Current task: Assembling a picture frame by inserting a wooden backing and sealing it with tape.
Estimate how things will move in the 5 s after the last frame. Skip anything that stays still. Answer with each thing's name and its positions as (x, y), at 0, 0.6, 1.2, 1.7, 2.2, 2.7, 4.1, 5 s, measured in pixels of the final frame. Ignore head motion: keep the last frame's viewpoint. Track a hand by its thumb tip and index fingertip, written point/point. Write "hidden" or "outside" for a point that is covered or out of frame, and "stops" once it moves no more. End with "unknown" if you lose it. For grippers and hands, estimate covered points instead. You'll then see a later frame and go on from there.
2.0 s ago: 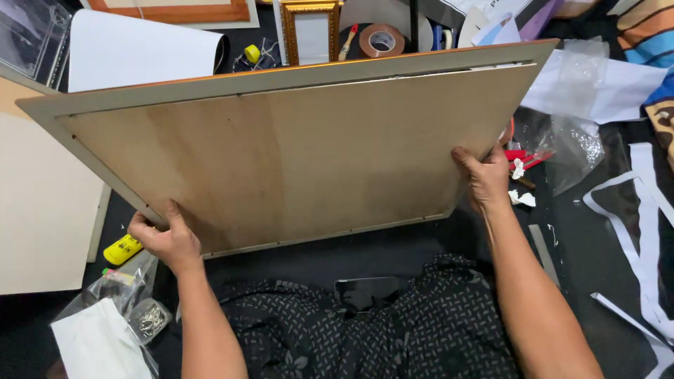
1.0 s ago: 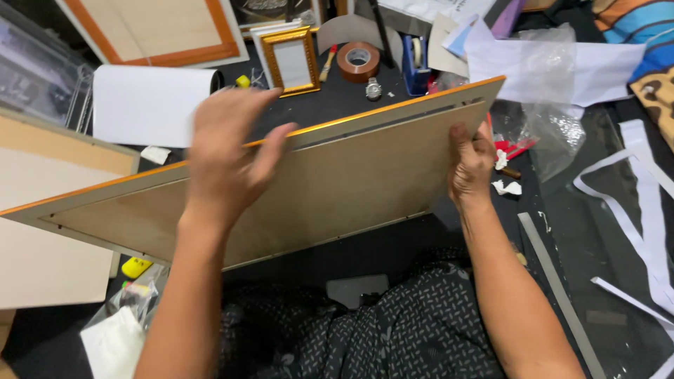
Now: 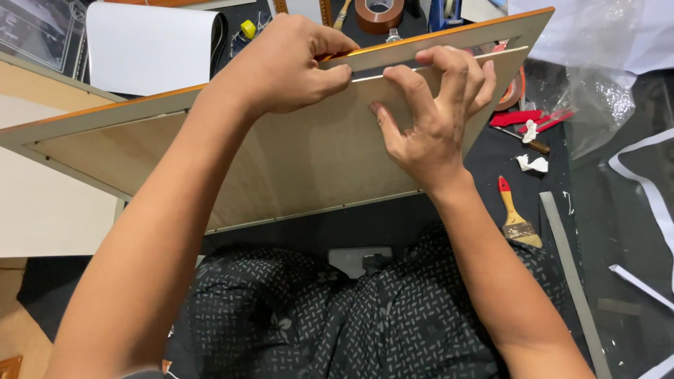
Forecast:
large picture frame with grey back and gold edge: (300, 137) (292, 138) (289, 134) (292, 141) (290, 137) (280, 131) (279, 137) (277, 143)
plywood backing board: (303, 145) (295, 148) (292, 145) (295, 151) (292, 147) (280, 146) stops
left hand: (337, 73)/(349, 55) (343, 53)/(349, 28) (316, 59)/(325, 38) (314, 104)/(331, 59) (154, 95)/(191, 58) (158, 92)/(192, 59) (171, 102)/(179, 82) (172, 124)/(174, 98)
right hand: (375, 102)/(387, 74) (366, 104)/(375, 74) (361, 101)/(370, 68) (356, 104)/(380, 46) (324, 108)/(317, 76) (272, 110)/(260, 90) (277, 110)/(257, 92) (459, 88)/(531, 44)

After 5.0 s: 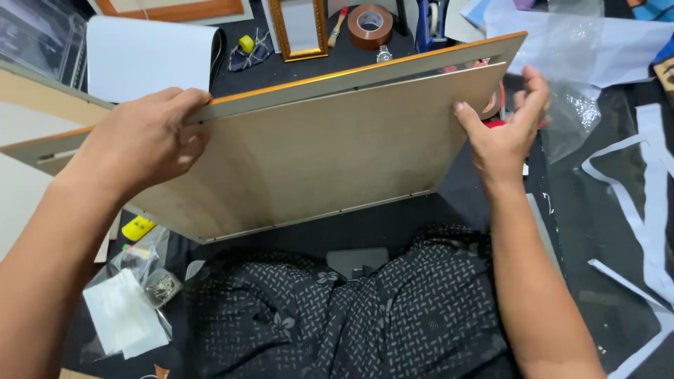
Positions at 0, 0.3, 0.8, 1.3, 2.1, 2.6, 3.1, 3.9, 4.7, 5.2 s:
large picture frame with grey back and gold edge: (293, 151) (310, 153) (328, 161) (335, 162) (332, 168) (341, 170) (334, 149) (330, 120) (326, 179) (328, 175)
plywood backing board: (295, 158) (315, 166) (335, 166) (343, 167) (342, 172) (350, 175) (338, 153) (326, 121) (324, 175) (320, 173)
left hand: (196, 129)/(200, 105) (294, 135)/(276, 95) (339, 122)/(324, 100) (341, 124)/(324, 105) (462, 111)/(449, 82) (459, 114)/(449, 86) (362, 101)/(323, 38) (192, 171)/(189, 189) (230, 207)/(218, 218) (250, 200)/(217, 189)
right hand: (461, 107)/(526, 70) (459, 107)/(504, 70) (476, 115)/(479, 98) (482, 114)/(506, 101) (478, 122)/(517, 106) (457, 144)/(478, 114) (466, 146)/(486, 121) (470, 87)/(484, 71) (422, 119)/(434, 111) (366, 125)/(370, 101)

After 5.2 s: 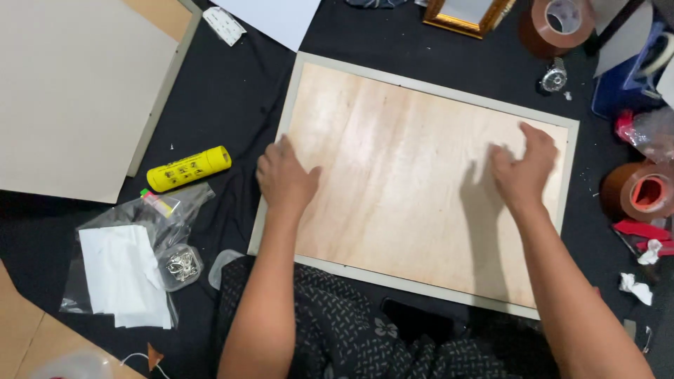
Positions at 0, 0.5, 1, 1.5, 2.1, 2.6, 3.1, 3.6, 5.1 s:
large picture frame with grey back and gold edge: (416, 181) (390, 168) (390, 168) (387, 174) (392, 171) (393, 169) (393, 166) (388, 169) (414, 177)
plywood backing board: (416, 181) (387, 167) (376, 168) (386, 174) (383, 170) (386, 168) (391, 165) (383, 167) (414, 177)
left hand: (318, 172)/(282, 139) (320, 158)/(291, 134) (317, 152)/(292, 138) (287, 87)/(284, 89) (303, 79)/(292, 78) (300, 72)/(289, 79) (302, 88)/(290, 82) (310, 89)/(294, 85) (406, 286)/(420, 258)
right hand: (496, 150)/(518, 124) (297, 88)/(317, 64) (292, 87)/(316, 64) (297, 80)/(316, 66) (294, 82)/(311, 69) (296, 99)/(312, 73) (305, 98)/(310, 74) (311, 124)/(307, 81) (482, 281)/(466, 252)

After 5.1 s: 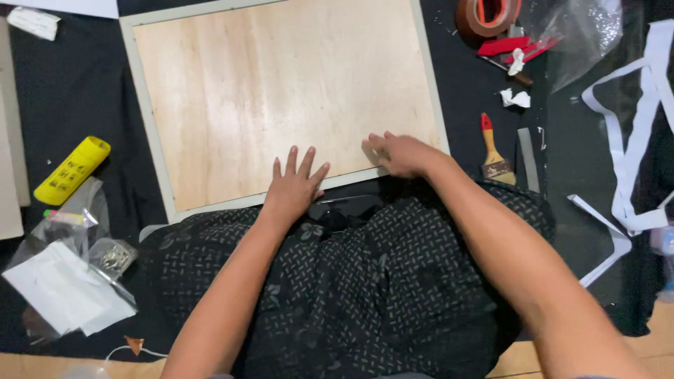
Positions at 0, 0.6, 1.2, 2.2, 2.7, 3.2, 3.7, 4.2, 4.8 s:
large picture frame with grey back and gold edge: (286, 95) (285, 94) (287, 93) (279, 89) (277, 80) (288, 78) (287, 73) (284, 85) (285, 83)
plywood backing board: (286, 95) (285, 94) (287, 93) (280, 89) (269, 81) (286, 78) (289, 72) (292, 83) (292, 82)
left hand: (321, 193)/(326, 165) (320, 195)/(330, 166) (411, 165)/(404, 127) (408, 107)/(360, 78) (392, 74)/(342, 47) (413, 90)/(361, 52) (420, 94)/(367, 54) (428, 96)/(376, 59) (429, 95)/(378, 61)
right hand: (385, 162)/(369, 144) (426, 126)/(441, 114) (405, 143)/(428, 122) (404, 99)/(409, 103) (404, 102)/(408, 104) (405, 96)/(410, 102) (413, 79)/(412, 81) (399, 76)/(407, 83) (403, 74)/(409, 82)

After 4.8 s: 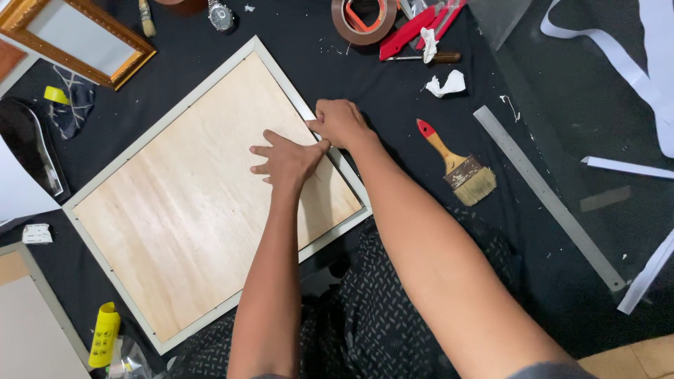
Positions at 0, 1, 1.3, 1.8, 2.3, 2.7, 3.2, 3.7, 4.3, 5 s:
left hand: (328, 145)/(271, 137) (340, 232)/(318, 183) (279, 252)/(247, 218) (257, 239)/(246, 212) (285, 245)/(259, 209) (289, 235)/(257, 207) (327, 293)/(325, 265) (389, 257)/(390, 243) (392, 294)/(396, 286) (282, 275)/(249, 211)
right hand: (311, 125)/(324, 125) (328, 136)/(338, 118) (274, 176)/(275, 129) (227, 130)/(255, 84) (251, 163)/(272, 112) (314, 212)/(322, 162) (295, 217)/(300, 174) (307, 222)/(295, 179) (319, 247)/(318, 216) (294, 240)/(281, 196)

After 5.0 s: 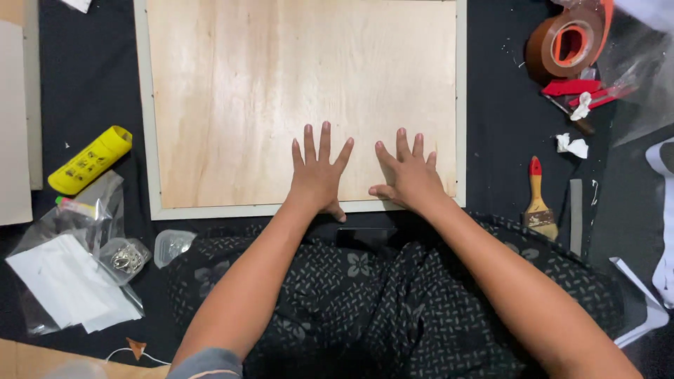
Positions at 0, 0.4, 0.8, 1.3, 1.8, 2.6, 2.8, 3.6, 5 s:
wide paintbrush with red-tipped handle: (538, 202) (538, 202) (538, 202) (538, 202) (538, 202) (551, 197) (556, 195) (407, 185) (495, 152)
left hand: (345, 219)/(349, 139) (334, 212)/(355, 142) (340, 180)/(353, 143) (347, 173)/(358, 146) (338, 171)/(353, 134) (340, 177)/(345, 127) (341, 176)/(337, 120) (346, 183)/(335, 119) (253, 109)/(213, 83)
right hand: (371, 193)/(379, 147) (357, 137)/(359, 72) (357, 77)/(370, 36) (308, 52)/outside (359, 129)/(360, 98) (523, 161)/(540, 160) (550, 156)/(568, 162) (365, 193)/(369, 186) (488, 134)/(494, 131)

